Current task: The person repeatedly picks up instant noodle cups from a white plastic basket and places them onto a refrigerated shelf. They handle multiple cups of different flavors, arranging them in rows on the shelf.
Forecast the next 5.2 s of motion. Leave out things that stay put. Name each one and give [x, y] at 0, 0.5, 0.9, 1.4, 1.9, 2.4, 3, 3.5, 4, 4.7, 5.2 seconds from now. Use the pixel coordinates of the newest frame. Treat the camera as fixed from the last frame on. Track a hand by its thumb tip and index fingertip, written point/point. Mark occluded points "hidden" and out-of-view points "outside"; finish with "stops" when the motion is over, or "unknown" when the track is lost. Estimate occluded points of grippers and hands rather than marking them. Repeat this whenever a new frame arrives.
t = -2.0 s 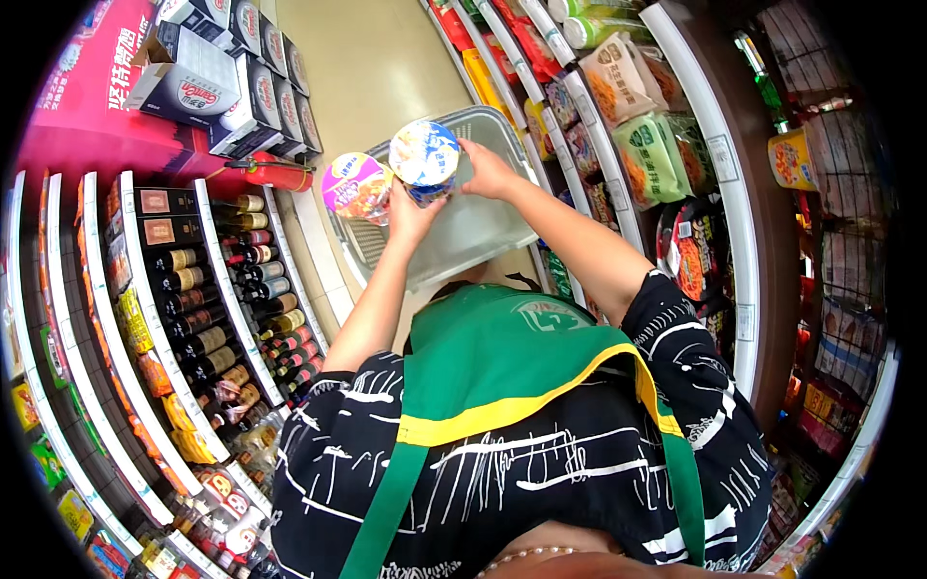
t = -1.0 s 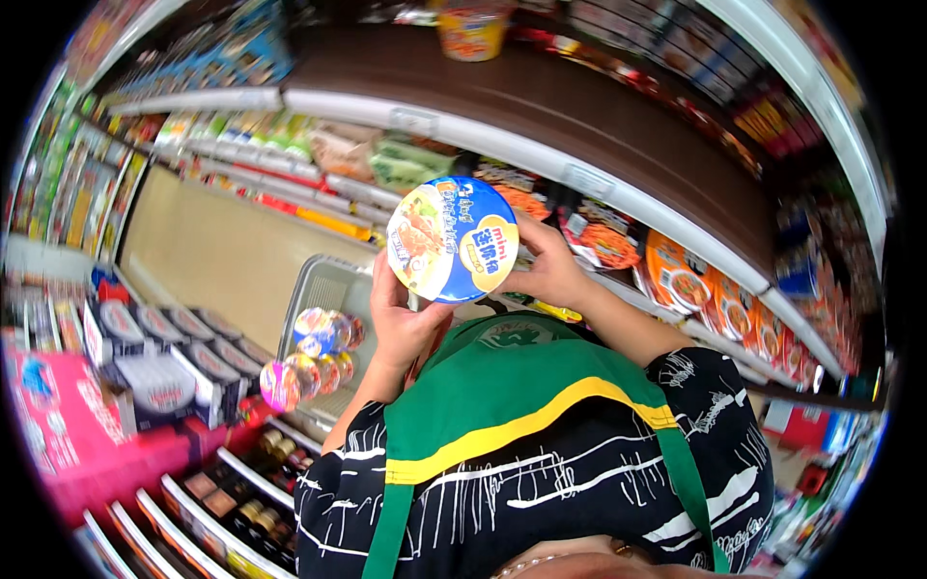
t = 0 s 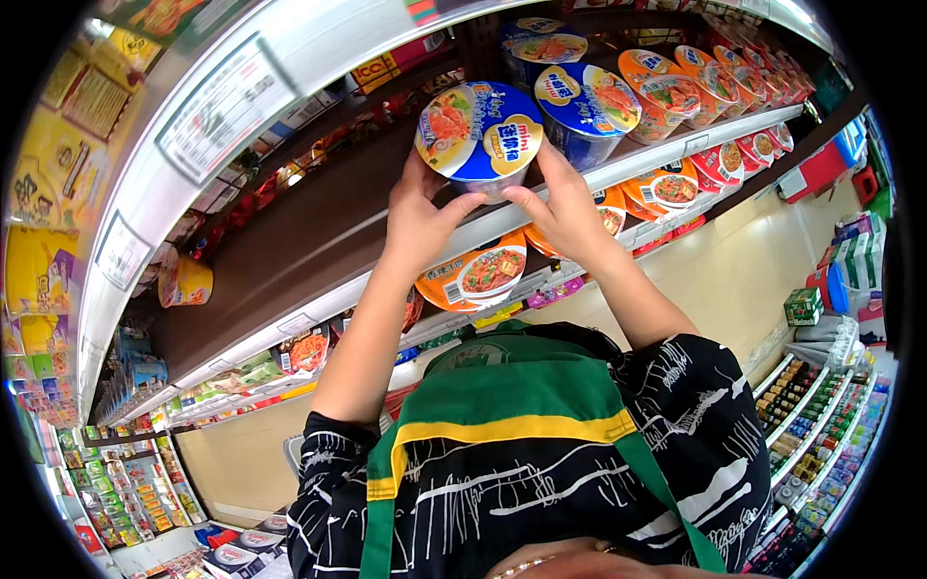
blue mini noodle cup: [479, 136] [489, 136] [498, 162] stops
blue mini noodle cup: [336, 492] [336, 492] [336, 492] [336, 492] [336, 492] [360, 467] [325, 490] [269, 436] [341, 264] [392, 184] [401, 184]
left hand: [481, 197]/[439, 137] [486, 201]/[447, 147] [476, 232]/[417, 160] [419, 380]/[406, 365] [395, 459]/[382, 462] [393, 443]/[378, 460] [379, 459]/[340, 478] [337, 427]/[294, 397] [410, 290]/[352, 232] [419, 233]/[380, 177] [425, 233]/[385, 174]
right hand: [506, 191]/[530, 125] [509, 201]/[537, 134] [546, 238]/[568, 163] [460, 357]/[437, 336] [391, 437]/[373, 435] [385, 440]/[349, 432] [365, 450]/[331, 437] [354, 416]/[302, 345] [431, 284]/[439, 193] [440, 228]/[464, 157] [449, 231]/[477, 161]

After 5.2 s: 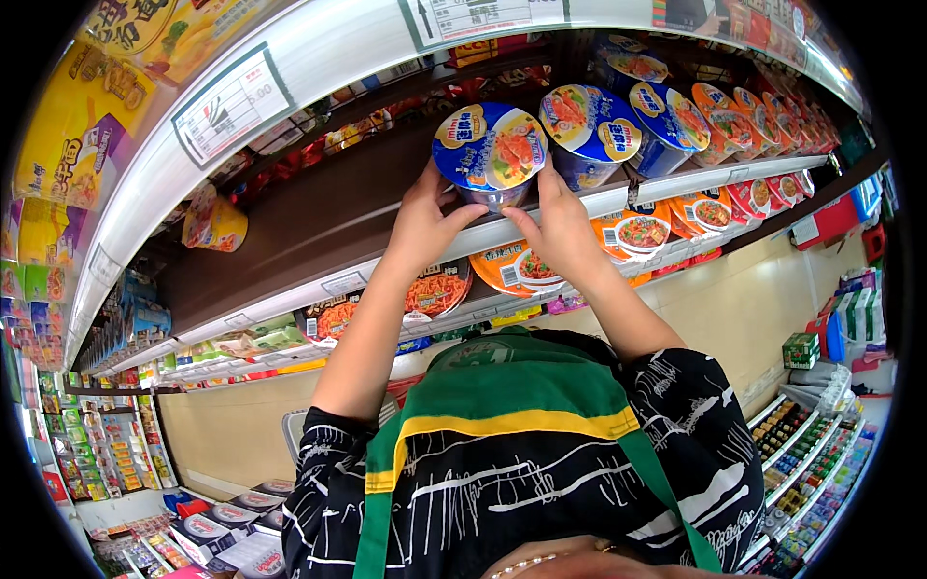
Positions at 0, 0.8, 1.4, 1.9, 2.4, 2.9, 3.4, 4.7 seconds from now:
blue mini noodle cup: [351, 462] [351, 462] [351, 462] [351, 462] [351, 462] [376, 441] [358, 443] [364, 185]
left hand: [482, 211]/[450, 149] [482, 211]/[452, 149] [496, 209]/[462, 147] [485, 255]/[437, 209] [402, 433]/[398, 436] [405, 424]/[405, 440] [418, 433]/[380, 448] [422, 232]/[371, 166]
right hand: [509, 212]/[545, 150] [510, 212]/[545, 148] [521, 215]/[555, 150] [580, 244]/[568, 210] [408, 396]/[390, 389] [386, 420]/[372, 407] [393, 417]/[374, 405] [438, 227]/[460, 164]

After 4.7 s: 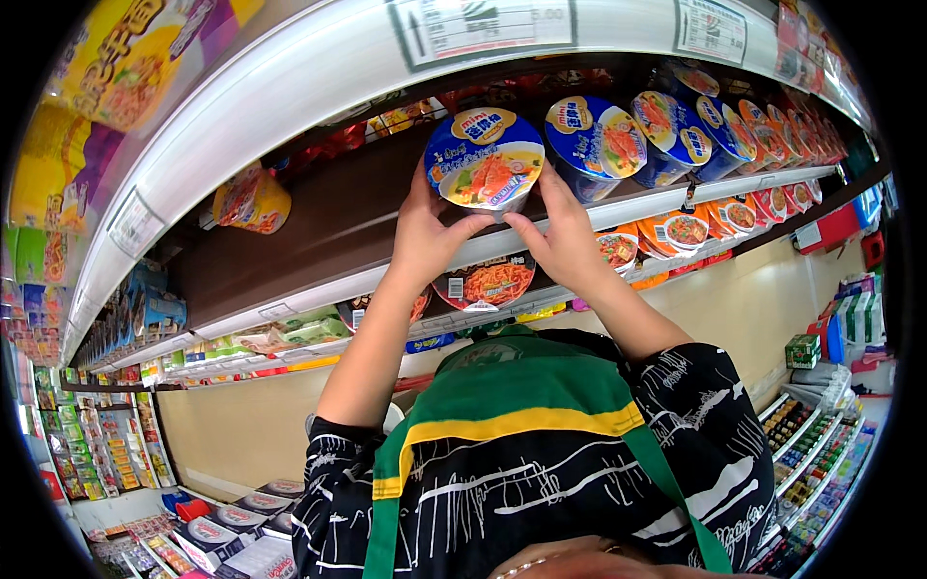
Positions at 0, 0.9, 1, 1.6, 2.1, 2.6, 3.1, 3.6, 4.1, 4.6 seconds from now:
blue mini noodle cup: [484, 159] [497, 162] [534, 211] stops
purple mini noodle cup: [369, 527] [369, 527] [369, 527] [369, 527] [369, 527] [373, 526] [320, 499] [333, 347] [370, 210] [389, 203]
left hand: [491, 219]/[437, 149] [496, 224]/[445, 152] [489, 231]/[432, 159] [445, 386]/[434, 379] [438, 435]/[433, 443] [416, 484]/[399, 500] [379, 456]/[342, 463] [411, 334]/[347, 293] [413, 238]/[364, 179] [428, 234]/[378, 175]
right hand: [510, 215]/[536, 154] [523, 228]/[550, 164] [536, 242]/[561, 178] [475, 362]/[457, 351] [428, 440]/[404, 439] [412, 482]/[376, 484] [379, 453]/[331, 422] [431, 319]/[417, 242] [429, 241]/[451, 161] [443, 242]/[471, 164]

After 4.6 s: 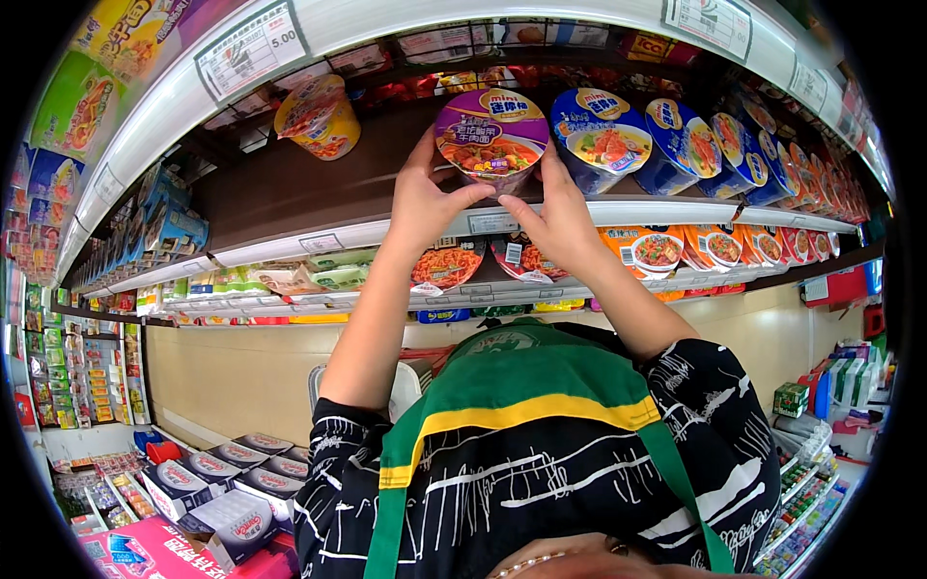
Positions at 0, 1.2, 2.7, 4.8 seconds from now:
purple mini noodle cup: [491, 136] [511, 155] stops
purple mini noodle cup: [386, 421] [386, 421] [386, 421] [356, 174]
left hand: [492, 190]/[450, 123] [468, 376]/[452, 364] [437, 414]/[434, 424] [404, 233]/[341, 164]
right hand: [505, 201]/[546, 133] [463, 358]/[445, 340] [445, 381]/[430, 374] [442, 275]/[446, 171]

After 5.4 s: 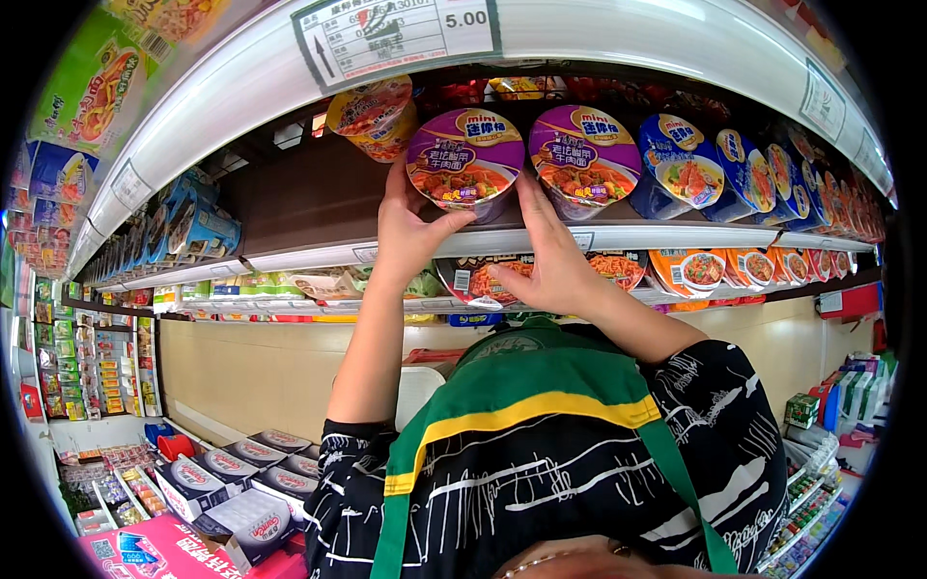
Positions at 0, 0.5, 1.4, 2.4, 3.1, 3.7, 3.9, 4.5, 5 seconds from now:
purple mini noodle cup: [465, 161] [468, 164] [499, 191] stops
yellow mini noodle cup: [389, 488] [389, 488] [389, 488] [411, 461] [335, 392] [338, 207] [355, 198] [386, 214] [386, 214]
left hand: [474, 214]/[418, 147] [480, 218]/[418, 149] [444, 382]/[430, 374] [447, 432]/[429, 447] [415, 348]/[365, 322] [392, 212]/[349, 155] [400, 211]/[363, 153] [412, 225]/[365, 163] [415, 367]/[399, 353]

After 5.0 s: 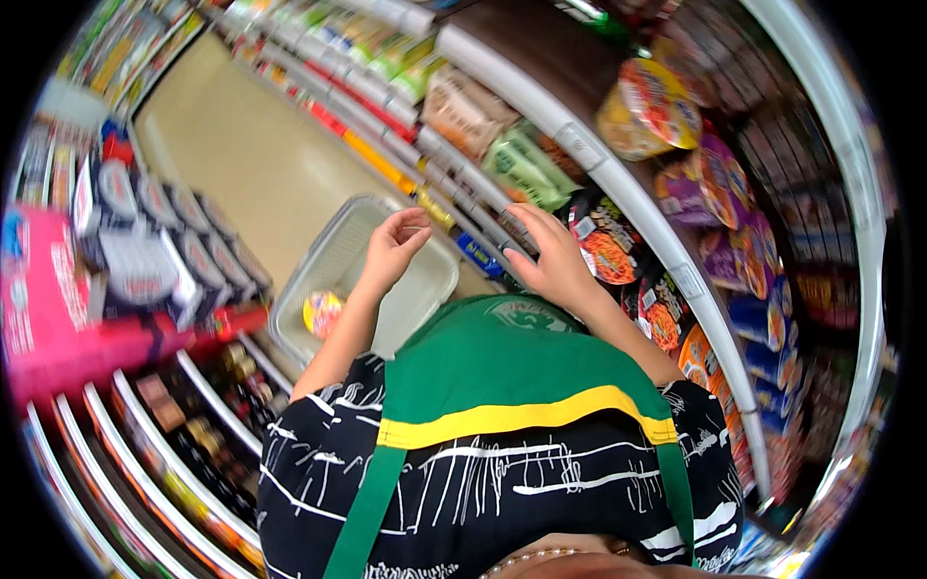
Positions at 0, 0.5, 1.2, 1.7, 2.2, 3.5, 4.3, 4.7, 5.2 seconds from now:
yellow mini noodle cup: [323, 313] [323, 313] [337, 316] [298, 225] outside [577, 20] [597, 59] stops
left hand: [428, 233]/[423, 210] [393, 320]/[370, 323] [390, 327]/[358, 318] [384, 259]/[321, 220] [520, 98]/[482, 6] [545, 86]/[543, 9] [388, 323]/[376, 325] [388, 312]/[374, 317] [408, 322]/[368, 313]
right hand: [511, 254]/[513, 208] [416, 288]/[395, 265] [390, 308]/[371, 289] [410, 264]/[399, 194] [506, 140]/[579, 69] [522, 131]/[597, 88] [418, 290]/[401, 272] [394, 300]/[383, 276] [406, 296]/[392, 270]

